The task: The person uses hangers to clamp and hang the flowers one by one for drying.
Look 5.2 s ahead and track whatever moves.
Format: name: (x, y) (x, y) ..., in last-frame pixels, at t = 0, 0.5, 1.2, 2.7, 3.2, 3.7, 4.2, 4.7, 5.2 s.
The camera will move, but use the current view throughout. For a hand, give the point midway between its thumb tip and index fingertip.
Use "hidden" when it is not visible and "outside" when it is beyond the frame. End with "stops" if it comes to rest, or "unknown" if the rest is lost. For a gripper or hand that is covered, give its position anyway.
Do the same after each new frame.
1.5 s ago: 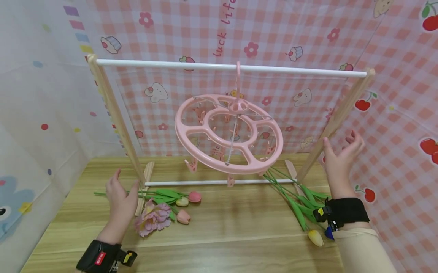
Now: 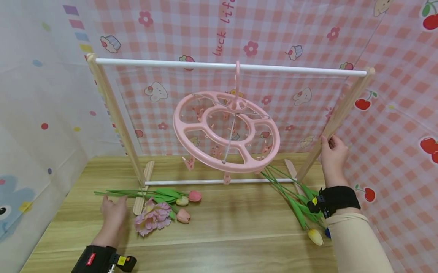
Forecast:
pale purple peony flower: (153, 216) (153, 216) (153, 216) (153, 216) (149, 216) (143, 213) (142, 206) (149, 199) (158, 204)
left hand: (118, 193) (119, 195) (127, 191) (148, 196) (144, 194) (130, 189) (123, 180) (132, 175) (139, 172)

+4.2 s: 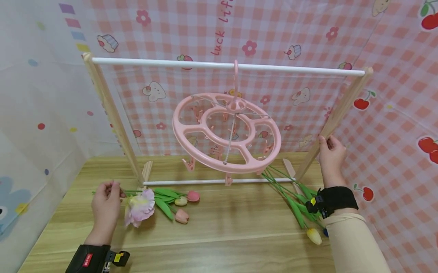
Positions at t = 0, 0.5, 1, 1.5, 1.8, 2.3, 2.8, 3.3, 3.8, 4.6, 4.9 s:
pale purple peony flower: (140, 206) (147, 199) (155, 204) (160, 200) (163, 200) (167, 203) (175, 205) (185, 208) (195, 212) (206, 210) (211, 210)
left hand: (121, 180) (130, 175) (137, 172) (140, 174) (142, 175) (146, 178) (152, 180) (162, 183) (171, 187) (178, 186) (182, 186)
right hand: (317, 133) (317, 134) (317, 134) (317, 134) (317, 133) (323, 136) (285, 163) (238, 180) (225, 172) (222, 175) (217, 176)

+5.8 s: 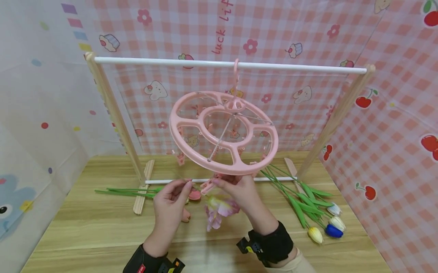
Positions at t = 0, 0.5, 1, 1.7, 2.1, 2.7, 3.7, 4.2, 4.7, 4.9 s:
pale purple peony flower: (219, 208) (218, 206) (217, 206) (219, 208) (218, 205) (221, 201) (223, 193) stops
left hand: (191, 182) (192, 179) (192, 179) (192, 178) (192, 179) (188, 179) (174, 181) (157, 184) (139, 186) (131, 187)
right hand: (214, 175) (213, 174) (212, 173) (211, 173) (210, 176) (211, 175) (227, 189) (267, 173) (306, 149) (316, 142)

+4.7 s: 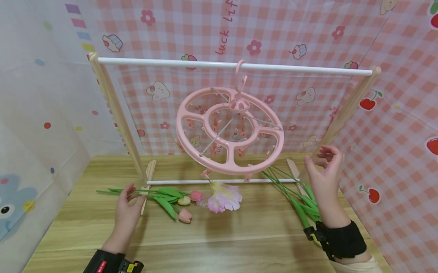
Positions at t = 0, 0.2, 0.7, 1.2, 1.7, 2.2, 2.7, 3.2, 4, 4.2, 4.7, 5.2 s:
pale yellow tulip with green stem: (166, 197) (166, 197) (166, 197) (166, 197) (166, 197) (166, 197) (166, 197) (161, 196) (153, 197) stops
left hand: (141, 186) (133, 188) (127, 191) (127, 191) (125, 193) (129, 190) (128, 189) (130, 186) (129, 187) (130, 188) (121, 191) (122, 186)
right hand: (310, 151) (320, 144) (322, 134) (318, 141) stops

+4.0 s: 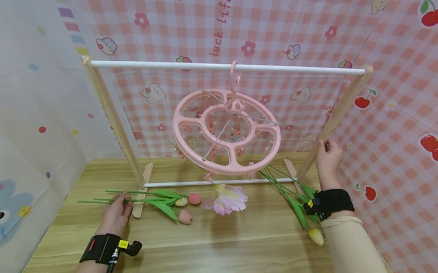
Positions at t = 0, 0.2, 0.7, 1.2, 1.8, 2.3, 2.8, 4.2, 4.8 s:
peach tulip with green stem: (157, 202) (157, 202) (155, 203) (153, 202) (154, 202) (153, 202) (144, 218) (152, 201) (153, 202)
left hand: (126, 190) (127, 191) (118, 194) (119, 189) (119, 188) (118, 188) (125, 183) (127, 177) (129, 178)

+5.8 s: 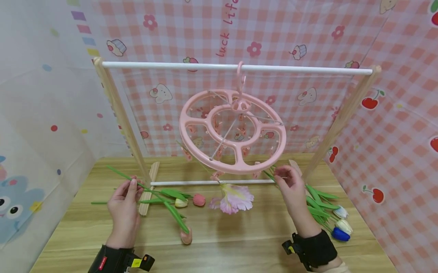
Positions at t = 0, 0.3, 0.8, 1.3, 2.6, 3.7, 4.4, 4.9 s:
peach tulip with green stem: (163, 201) (165, 201) (168, 202) (170, 202) (179, 203) (207, 195) stops
left hand: (139, 176) (141, 176) (144, 177) (147, 177) (158, 179) (182, 174) stops
right hand: (273, 169) (258, 168) (255, 168) (248, 171) (233, 184) (225, 181) (228, 175) (225, 175)

